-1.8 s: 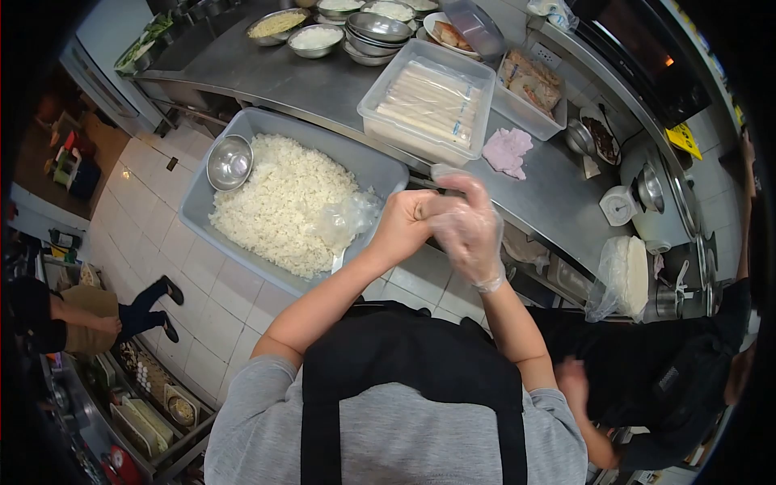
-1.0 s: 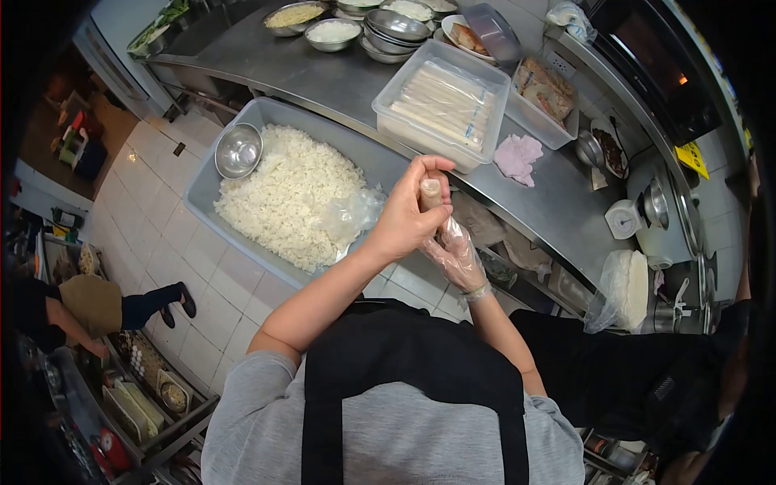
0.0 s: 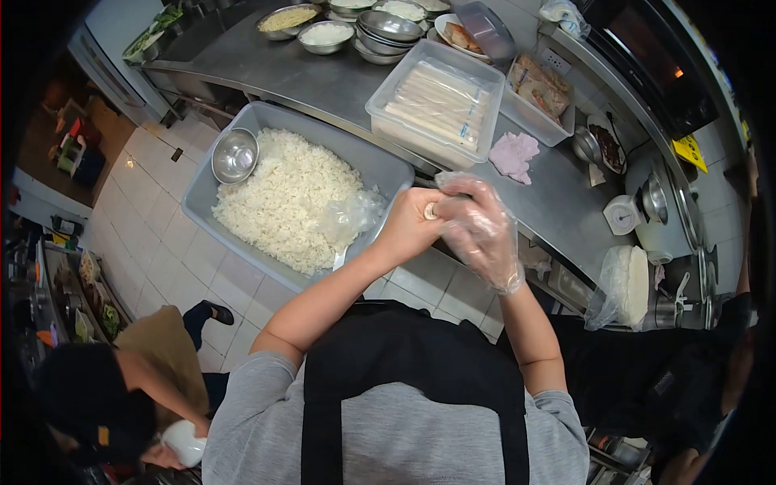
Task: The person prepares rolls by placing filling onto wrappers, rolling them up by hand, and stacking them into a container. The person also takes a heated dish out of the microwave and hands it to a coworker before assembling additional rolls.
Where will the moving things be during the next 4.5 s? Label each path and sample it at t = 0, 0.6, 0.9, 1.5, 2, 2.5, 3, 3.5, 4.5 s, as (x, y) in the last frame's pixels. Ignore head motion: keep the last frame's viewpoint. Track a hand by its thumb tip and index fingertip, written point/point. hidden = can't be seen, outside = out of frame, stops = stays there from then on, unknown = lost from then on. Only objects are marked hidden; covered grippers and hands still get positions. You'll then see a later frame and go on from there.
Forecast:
long white spring roll: (432, 212) (429, 207) (433, 211) (449, 214) (472, 229) (434, 106) (425, 119) stops
clear plastic liner sheet: (441, 97) (441, 97) (441, 97) (441, 97) (441, 97) (448, 80) (446, 93) stops
left hand: (457, 222)/(452, 218) (457, 207)/(455, 206) (457, 214)/(451, 219) (413, 153)/(436, 147) (437, 197)/(467, 219) (432, 94)/(422, 95) (422, 104)/(415, 111) (413, 107)/(409, 111) (409, 114)/(412, 114)
right hand: (443, 227)/(441, 202) (448, 225)/(444, 205) (447, 228)/(442, 209) (491, 230)/(450, 224) (514, 216)/(498, 202) (466, 115)/(462, 106) (459, 127)/(463, 125) stops

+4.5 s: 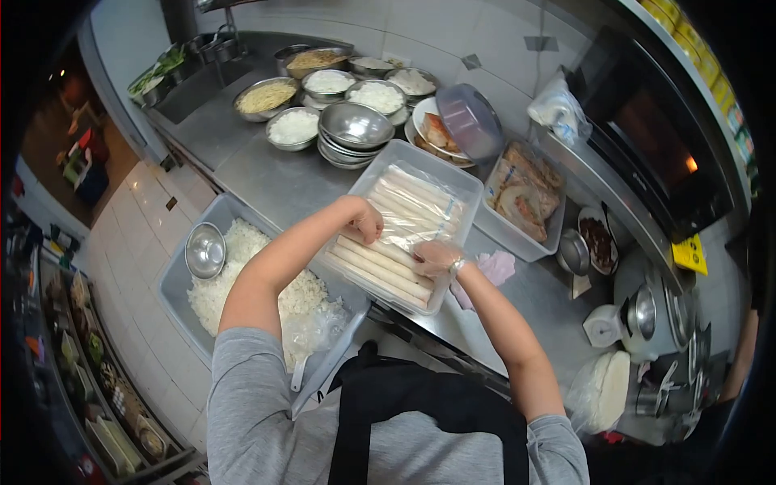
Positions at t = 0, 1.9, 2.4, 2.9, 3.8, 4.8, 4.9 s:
thin round wrapper: hidden hidden hidden hidden (531, 309) (497, 320) (504, 318)

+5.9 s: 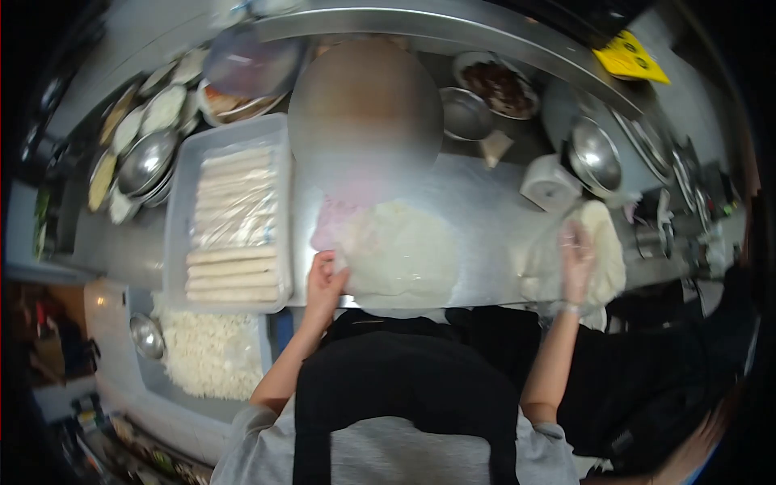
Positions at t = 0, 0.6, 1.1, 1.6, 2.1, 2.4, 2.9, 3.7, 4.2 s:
thin round wrapper: (398, 252) (452, 236) (441, 232) (445, 206) (382, 241) (407, 230) (429, 225) stops
pink cloth: (336, 218) (348, 208) (312, 217) stops
left hand: (346, 266)/(338, 252) (352, 217)/(354, 198) (397, 251)/(399, 230) (465, 187)/(463, 176) (345, 261)/(328, 227) (360, 247)/(365, 220) (382, 272)/(390, 253) (355, 272)/(358, 254) (351, 270)/(353, 252)
right hand: (556, 231)/(567, 221) (499, 222)/(507, 227) (493, 216)/(497, 218) (549, 161)/(538, 156) (427, 213)/(435, 205) (453, 210)/(460, 206) (491, 228)/(502, 225) (354, 113)/(362, 105) (365, 103)/(367, 104)

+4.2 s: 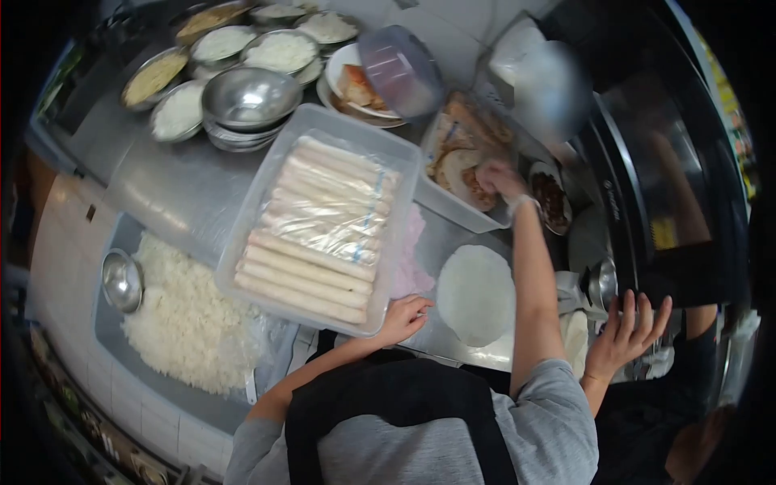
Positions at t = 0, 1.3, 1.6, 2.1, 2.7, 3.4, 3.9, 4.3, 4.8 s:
portion of meat filling: hidden hidden hidden hidden hidden (510, 192) (619, 287) (599, 287) (597, 289)
right hand: (477, 178)/(476, 178) (457, 168)/(467, 161) (460, 167)/(468, 165) (468, 177)/(473, 169) (490, 165)/(489, 167) (517, 179)/(512, 173) (629, 286)/(625, 274) (600, 275)/(601, 275) (633, 297)/(631, 296)

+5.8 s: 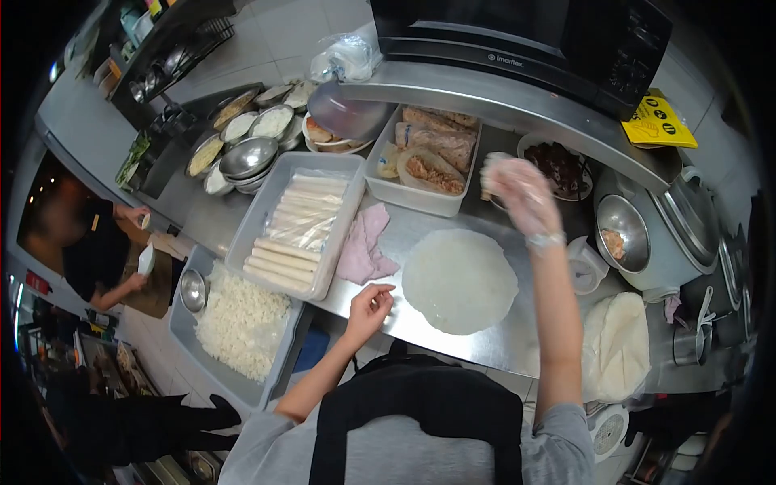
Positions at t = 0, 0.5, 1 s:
left hand: (389, 295)/(392, 285) (405, 180)/(392, 160) (411, 149)/(412, 144)
right hand: (514, 170)/(510, 161) (419, 163)/(423, 158) (428, 157)/(430, 159)

